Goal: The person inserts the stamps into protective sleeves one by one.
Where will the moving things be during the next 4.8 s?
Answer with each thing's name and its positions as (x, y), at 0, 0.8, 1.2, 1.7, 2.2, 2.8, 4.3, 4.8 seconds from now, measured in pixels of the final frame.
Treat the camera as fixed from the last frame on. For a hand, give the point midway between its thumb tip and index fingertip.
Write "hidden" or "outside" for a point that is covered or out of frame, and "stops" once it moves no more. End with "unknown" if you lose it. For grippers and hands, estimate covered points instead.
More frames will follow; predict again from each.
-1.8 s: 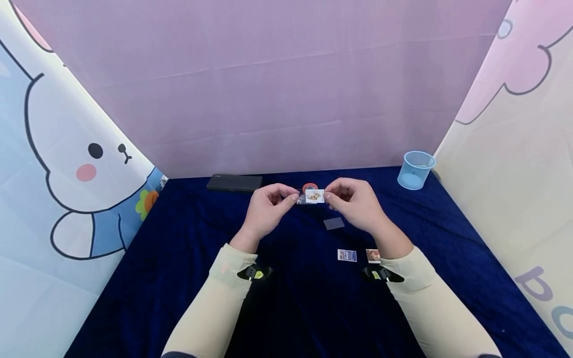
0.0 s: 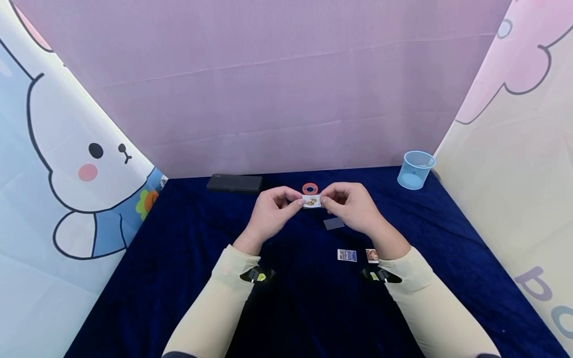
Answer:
white stamp with small orange picture: (312, 201) (305, 198) (303, 204) (304, 214) (303, 218) (304, 220) hidden hidden
clear plastic sleeve: (312, 201) (305, 199) (303, 204) (304, 214) (303, 218) (304, 220) hidden hidden
blue and white stamp: (346, 256) (346, 256) (346, 256) (346, 256) (346, 256) (348, 256) (361, 236) (383, 215)
left hand: (302, 200) (297, 198) (296, 203) (297, 212) (297, 216) (298, 219) (314, 219) (326, 223)
right hand: (318, 200) (341, 208) (356, 224) (356, 242) (355, 247) (351, 253) (365, 237) (388, 218)

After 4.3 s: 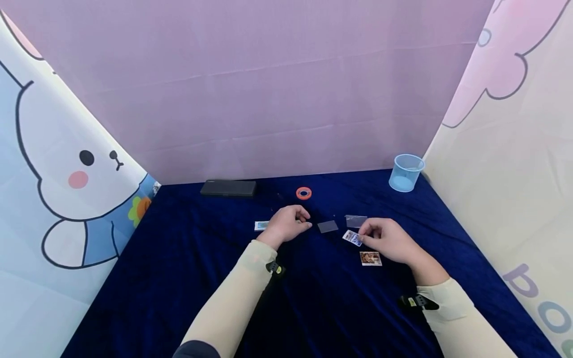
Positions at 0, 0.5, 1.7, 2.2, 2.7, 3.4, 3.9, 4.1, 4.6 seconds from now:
blue and white stamp: (353, 238) (373, 216) (379, 213) (378, 215) (368, 212) (342, 194) (329, 188) (328, 187) (325, 191)
clear plastic sleeve: (327, 227) (327, 226) (329, 224) (330, 216) (317, 199) (306, 193) stops
left hand: (308, 222) (319, 226) (326, 226) (324, 215) (311, 198) (300, 195) stops
right hand: (358, 239) (380, 219) (385, 216) (383, 216) (372, 208) (347, 189) (336, 186) (336, 185) (333, 189)

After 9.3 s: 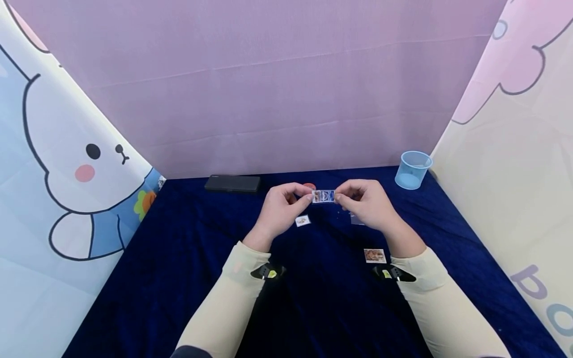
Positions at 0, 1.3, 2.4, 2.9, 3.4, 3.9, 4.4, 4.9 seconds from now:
blue and white stamp: (323, 196) (324, 195) (333, 211) (332, 216) stops
clear plastic sleeve: (322, 197) (325, 195) (334, 211) (333, 216) stops
orange-brown picture stamp: (374, 256) (374, 256) (374, 256) (374, 256) (374, 256) (378, 255) (380, 255) (391, 245)
left hand: (311, 195) (315, 196) (325, 209) (327, 213) (326, 214) (324, 217) (323, 218) (328, 216)
right hand: (333, 196) (358, 206) (389, 230) (386, 245) (381, 250) (383, 254) (385, 255) (400, 246)

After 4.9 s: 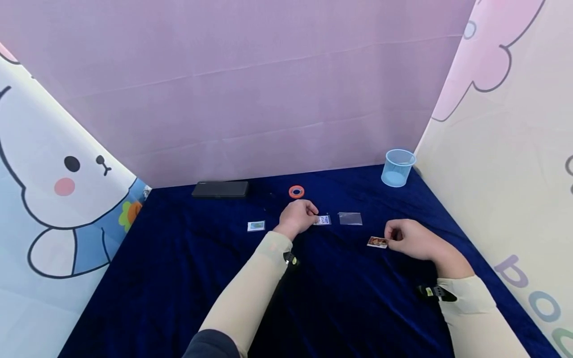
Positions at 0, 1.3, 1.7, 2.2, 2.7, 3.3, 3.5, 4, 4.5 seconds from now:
orange-brown picture stamp: (378, 243) (390, 216) (393, 213) (396, 209) (393, 207) (382, 194) (377, 189) (358, 179) (341, 175)
larger clear plastic sleeve: (350, 219) (350, 219) (352, 217) (356, 212) (349, 202) (330, 195) (324, 192) (312, 185) (302, 183)
left hand: (317, 217) (344, 215) (346, 217) (348, 212) (341, 200) (321, 193) (315, 190) (303, 185) (293, 184)
right hand: (387, 243) (399, 218) (402, 215) (405, 211) (402, 208) (388, 194) (382, 187) (364, 176) (348, 172)

